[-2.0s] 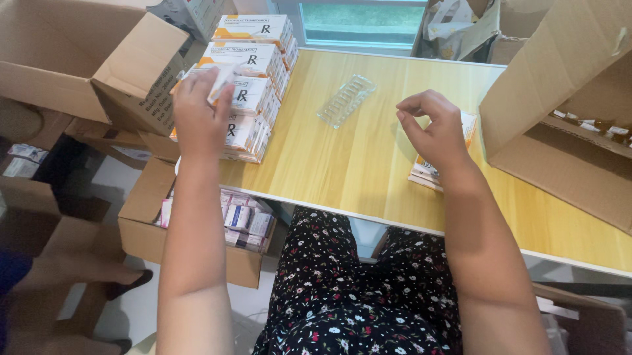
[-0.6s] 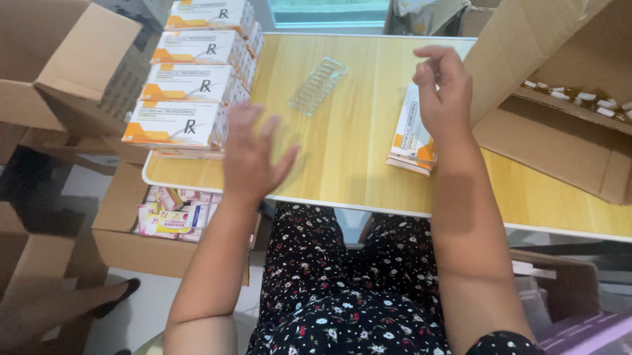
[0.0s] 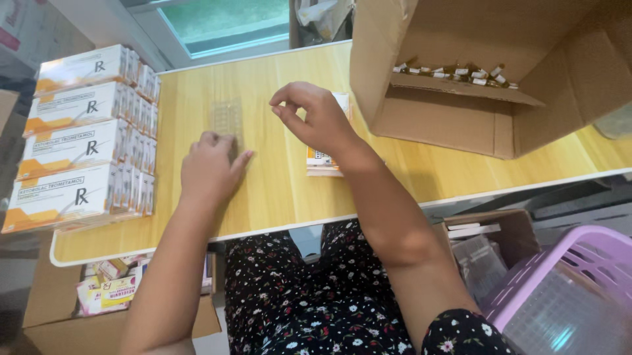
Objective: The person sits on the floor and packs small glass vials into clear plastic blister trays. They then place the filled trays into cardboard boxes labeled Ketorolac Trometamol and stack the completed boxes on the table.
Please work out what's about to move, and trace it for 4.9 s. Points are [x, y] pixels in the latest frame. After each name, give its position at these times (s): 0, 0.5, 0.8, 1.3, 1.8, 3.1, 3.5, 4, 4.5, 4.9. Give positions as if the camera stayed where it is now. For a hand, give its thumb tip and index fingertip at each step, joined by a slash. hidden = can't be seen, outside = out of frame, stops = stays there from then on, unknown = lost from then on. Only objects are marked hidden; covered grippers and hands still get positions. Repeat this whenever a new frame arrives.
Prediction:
clear plastic blister tray: [227, 123] [267, 157] [260, 162] [262, 169] [270, 167] stops
large brown cardboard box: [464, 69] [464, 69] [464, 69] [464, 69] [464, 69] [480, 65] [477, 70] [484, 66] [492, 37] [492, 31]
left hand: [251, 155]/[233, 136] [233, 171]/[245, 141] [253, 180]/[239, 166] [242, 175]/[240, 144] [279, 185]/[273, 150] [408, 163]/[421, 122] [428, 176]/[429, 127] [429, 178]/[426, 129] [429, 173]/[423, 125] [427, 171]/[420, 124]
right hand: [277, 108]/[277, 104] [277, 105]/[276, 102] [279, 105]/[278, 101] [336, 168]/[340, 146] [345, 164]/[351, 149] [452, 137]/[455, 111] [460, 139]/[455, 123] [461, 92]/[501, 75] [441, 88]/[448, 72] [440, 78]/[443, 66]

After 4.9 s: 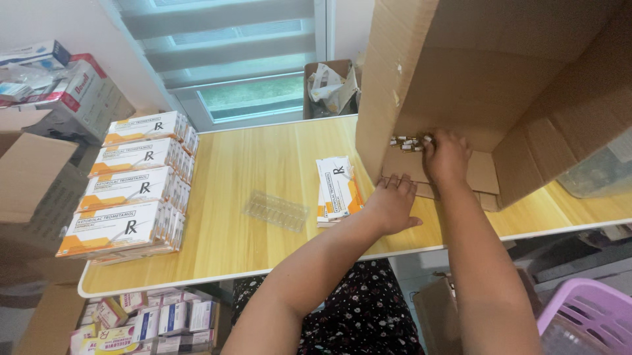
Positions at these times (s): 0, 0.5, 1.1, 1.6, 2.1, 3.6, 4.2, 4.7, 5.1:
clear plastic blister tray: [275, 211] [275, 211] [278, 211] [269, 181] [269, 169] [272, 177] stops
large brown cardboard box: [464, 110] [462, 124] [415, 141] stops
amber glass vials with white labels: hidden [439, 130] [324, 186] [247, 194] [234, 192] [239, 194] [242, 199] stops
left hand: [419, 222]/[411, 181] [416, 229]/[417, 194] [256, 214]/[263, 180] [258, 212]/[241, 182] [249, 204]/[239, 173] [250, 201]/[244, 172] [250, 197]/[249, 175] stops
right hand: [427, 144]/[428, 135] [438, 128]/[443, 124] [322, 191]/[324, 184] [254, 199]/[249, 189] [244, 203]/[233, 193] [249, 199]/[247, 191] stops

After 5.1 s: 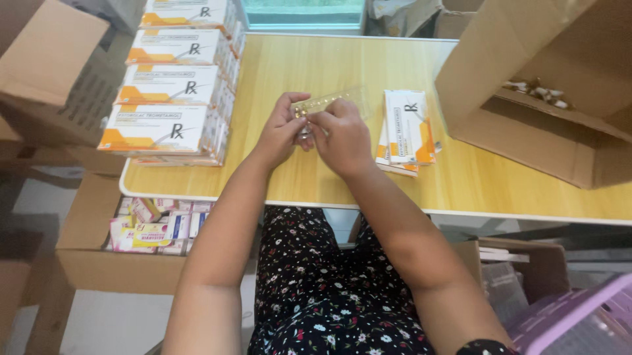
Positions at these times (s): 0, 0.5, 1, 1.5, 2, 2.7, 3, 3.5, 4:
clear plastic blister tray: [331, 108] [334, 119] [333, 121] [336, 120] [321, 118] [330, 115] [333, 121] [331, 121] [332, 127]
amber glass vial with white label: hidden hidden [505, 84] [395, 119] [312, 119] [310, 117] [313, 121] stops
left hand: [305, 119]/[307, 97] [310, 121]/[310, 102] [316, 129]/[313, 104] [318, 132]/[314, 106] [319, 134]/[313, 107] [319, 130]/[313, 105] [316, 131]/[312, 105] [317, 132]/[311, 108] [318, 134]/[313, 110]
right hand: [312, 123]/[309, 116] [568, 70]/[577, 54] [522, 76]/[524, 72] [407, 111]/[412, 107] [318, 104]/[319, 95] [318, 113]/[326, 111] [559, 96]/[565, 96] [502, 88]/[509, 76] [598, 46]/[600, 46]

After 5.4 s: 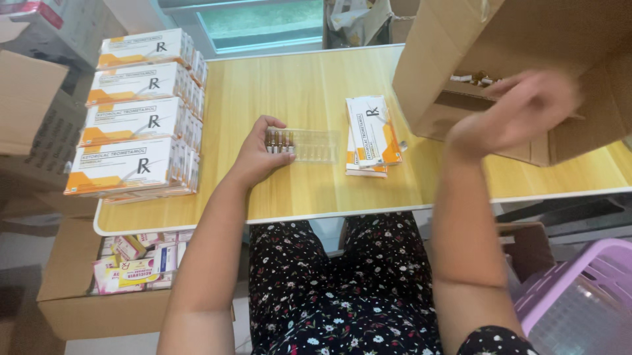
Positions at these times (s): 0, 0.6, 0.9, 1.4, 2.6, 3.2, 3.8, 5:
clear plastic blister tray: [301, 146] [303, 144] [297, 140] [290, 130] [292, 131] [290, 137] [289, 141] [291, 145]
amber glass vials with white labels: [273, 143] [272, 142] [269, 139] [262, 138] [262, 135] [260, 135] [262, 138] hidden
amber glass vial with white label: [282, 143] [283, 142] [280, 139] [272, 136] [273, 134] [271, 134] [272, 139] hidden
amber glass vial with white label: [290, 144] [291, 142] [288, 139] [280, 134] [281, 133] [278, 134] [279, 139] [279, 144]
amber glass vial with white label: hidden hidden [538, 66] [296, 132] [289, 133] [286, 135] [286, 139] [286, 143]
amber glass vial with white label: hidden hidden hidden hidden hidden [503, 44] [301, 140] [293, 146]
left hand: [294, 157]/[284, 129] [294, 156]/[284, 128] [290, 149]/[279, 125] [281, 138]/[270, 123] [280, 132]/[270, 121] [288, 142]/[260, 112] [290, 147]/[269, 115] [285, 146]/[273, 134]
right hand: [511, 84]/[516, 80] [498, 79]/[508, 72] [530, 77]/[538, 70] [299, 141]/[306, 142] [528, 59]/[544, 47] [512, 60]/[520, 51] [307, 145]/[305, 140] [299, 148]/[298, 144]

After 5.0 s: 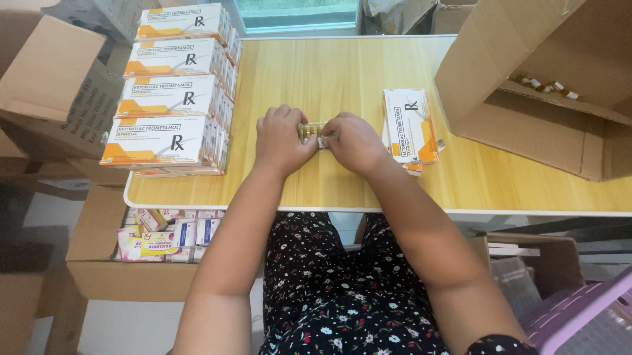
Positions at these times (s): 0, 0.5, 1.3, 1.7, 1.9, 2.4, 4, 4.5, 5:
clear plastic blister tray: [318, 135] [330, 138] [331, 137] [330, 135] [325, 137] [322, 138] [324, 137] [328, 136] [323, 139]
amber glass vial with white label: [313, 133] hidden hidden [323, 141] [318, 144] [316, 144] [320, 142] [322, 142] hidden
amber glass vial with white label: hidden hidden hidden [386, 135] [331, 133] [328, 140] [332, 139] [335, 138] [325, 143]
amber glass vial with white label: hidden hidden hidden hidden hidden hidden hidden [436, 144] [331, 138]
left hand: [312, 136]/[302, 123] [327, 148]/[329, 130] [334, 156]/[334, 134] [336, 153]/[327, 117] [332, 150]/[323, 117] [331, 150]/[325, 124] [332, 153]/[326, 134] [334, 150]/[328, 131] [330, 152]/[331, 119]
right hand: [327, 140]/[325, 135] [409, 128]/[413, 128] [557, 89]/[577, 86] [400, 133]/[401, 132] [334, 137]/[337, 139] [332, 142]/[330, 140] [515, 79]/[532, 72] [452, 138]/[464, 131] [332, 141]/[337, 140]

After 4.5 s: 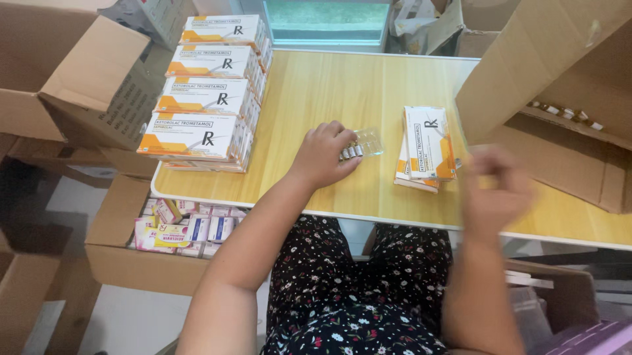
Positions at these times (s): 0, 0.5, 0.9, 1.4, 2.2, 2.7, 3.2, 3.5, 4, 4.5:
amber glass vial with white label: [462, 164] [356, 149] [355, 147] [361, 149] [369, 150] [368, 149] [365, 148] [365, 147] [362, 150] [371, 149]
amber glass vial with white label: hidden hidden hidden hidden hidden hidden outside [443, 153] [368, 146] [375, 147]
left hand: [357, 160]/[354, 141] [354, 162]/[357, 130] [354, 162]/[358, 139] [352, 157]/[363, 137] [359, 167]/[364, 145] [358, 165]/[363, 145] [356, 159]/[363, 142] [358, 159]/[362, 138] [356, 161]/[364, 131] [357, 162]/[367, 139]
right hand: [480, 158]/[492, 153] [357, 152]/[361, 151] [358, 153]/[360, 148] [324, 183]/[283, 171] [566, 123]/[584, 118] [588, 125]/[597, 123] outside [448, 160]/[453, 161] [370, 145]/[373, 149] [419, 143]/[425, 137]

